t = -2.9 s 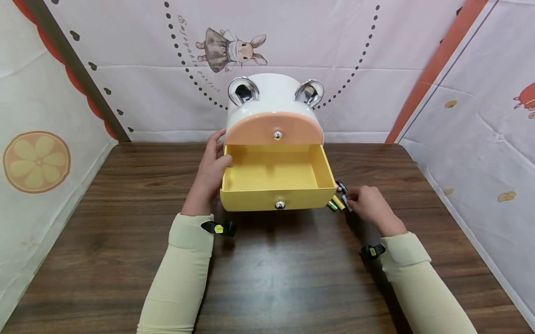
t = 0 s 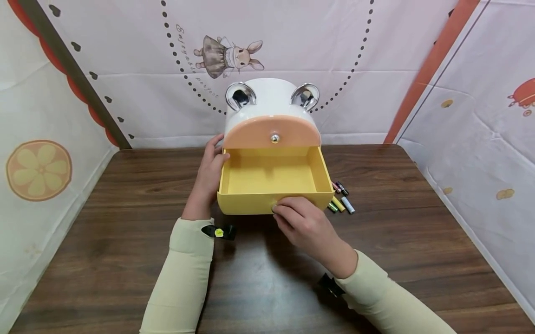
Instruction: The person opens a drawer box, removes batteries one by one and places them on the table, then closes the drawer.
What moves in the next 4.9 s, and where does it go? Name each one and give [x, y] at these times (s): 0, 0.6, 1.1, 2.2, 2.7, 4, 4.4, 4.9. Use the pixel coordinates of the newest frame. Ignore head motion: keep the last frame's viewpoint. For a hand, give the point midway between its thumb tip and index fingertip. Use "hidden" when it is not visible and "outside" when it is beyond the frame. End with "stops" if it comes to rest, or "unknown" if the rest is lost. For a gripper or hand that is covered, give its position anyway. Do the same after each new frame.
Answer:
yellow drawer: [274, 184] [277, 181] [276, 172] [273, 159] stops
right hand: [270, 215] [274, 209] [272, 195] [267, 167] [266, 164] [272, 179] [267, 179] [267, 180]

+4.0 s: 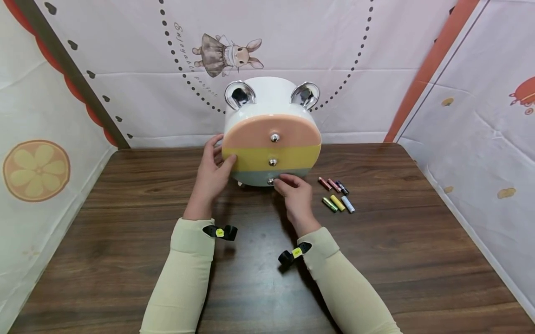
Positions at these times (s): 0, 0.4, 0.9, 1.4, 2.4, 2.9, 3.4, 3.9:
pale green drawer: [270, 177] [271, 177] [271, 178] [273, 185] [274, 197] stops
left hand: [225, 143] [225, 144] [225, 143] [224, 149] [223, 155] stops
right hand: [272, 179] [267, 178] [267, 180] [270, 195] [271, 223] [268, 230] [267, 217] [270, 200]

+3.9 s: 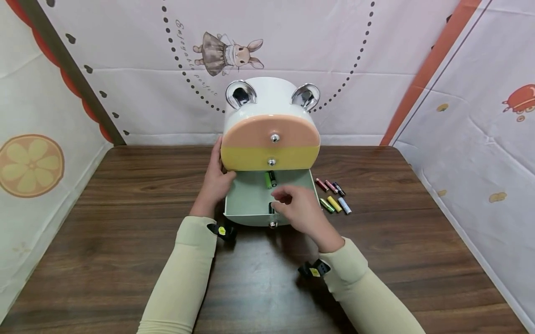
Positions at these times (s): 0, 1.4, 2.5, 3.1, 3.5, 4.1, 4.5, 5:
black and blue battery: [271, 208] [269, 204] [276, 195] [296, 195] [314, 195] [329, 204] [333, 215] [329, 217]
right hand: [268, 200] [271, 208] [273, 197] [291, 195] [310, 196] [327, 206] [328, 211] [326, 215]

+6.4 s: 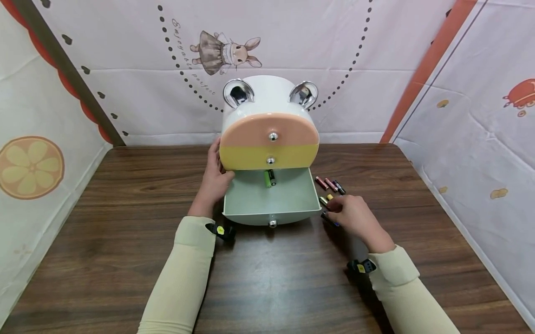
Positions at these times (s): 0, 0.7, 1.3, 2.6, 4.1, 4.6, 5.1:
black and green battery: [272, 177] [272, 177] [272, 177] [270, 182] [280, 194] [286, 192] [296, 189]
right hand: [325, 212] [307, 182] [286, 177] [260, 187] [277, 196] [283, 192] [292, 191]

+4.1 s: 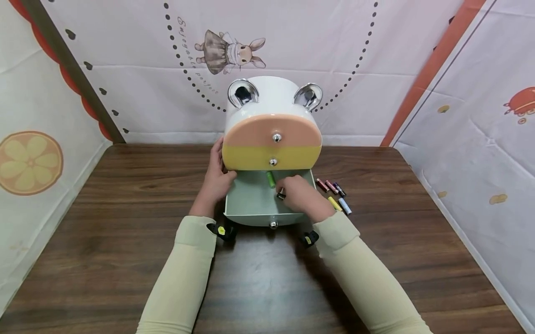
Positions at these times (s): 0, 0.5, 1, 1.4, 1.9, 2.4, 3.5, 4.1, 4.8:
black and green battery: [282, 195] [289, 193] [299, 191] [311, 190] [322, 194] [332, 199] [341, 214] stops
right hand: [279, 197] [286, 193] [295, 192] [307, 191] [319, 194] [330, 200] [339, 215] [339, 219] [339, 220]

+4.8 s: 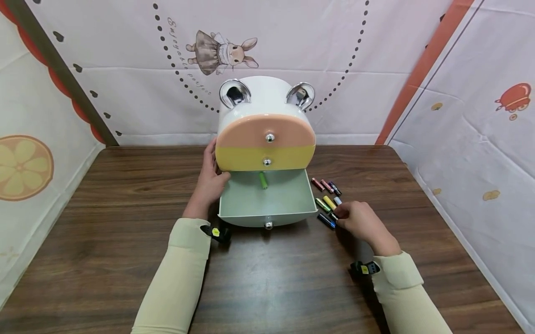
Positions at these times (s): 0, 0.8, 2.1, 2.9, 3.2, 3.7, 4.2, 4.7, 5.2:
lime green battery: [263, 180] [263, 180] [263, 180] [263, 180] [263, 180] [263, 180] [262, 184] [261, 190] [255, 196]
right hand: [334, 219] [333, 211] [293, 188] [274, 190] [272, 191] [259, 191] [259, 193] [259, 196] [251, 197]

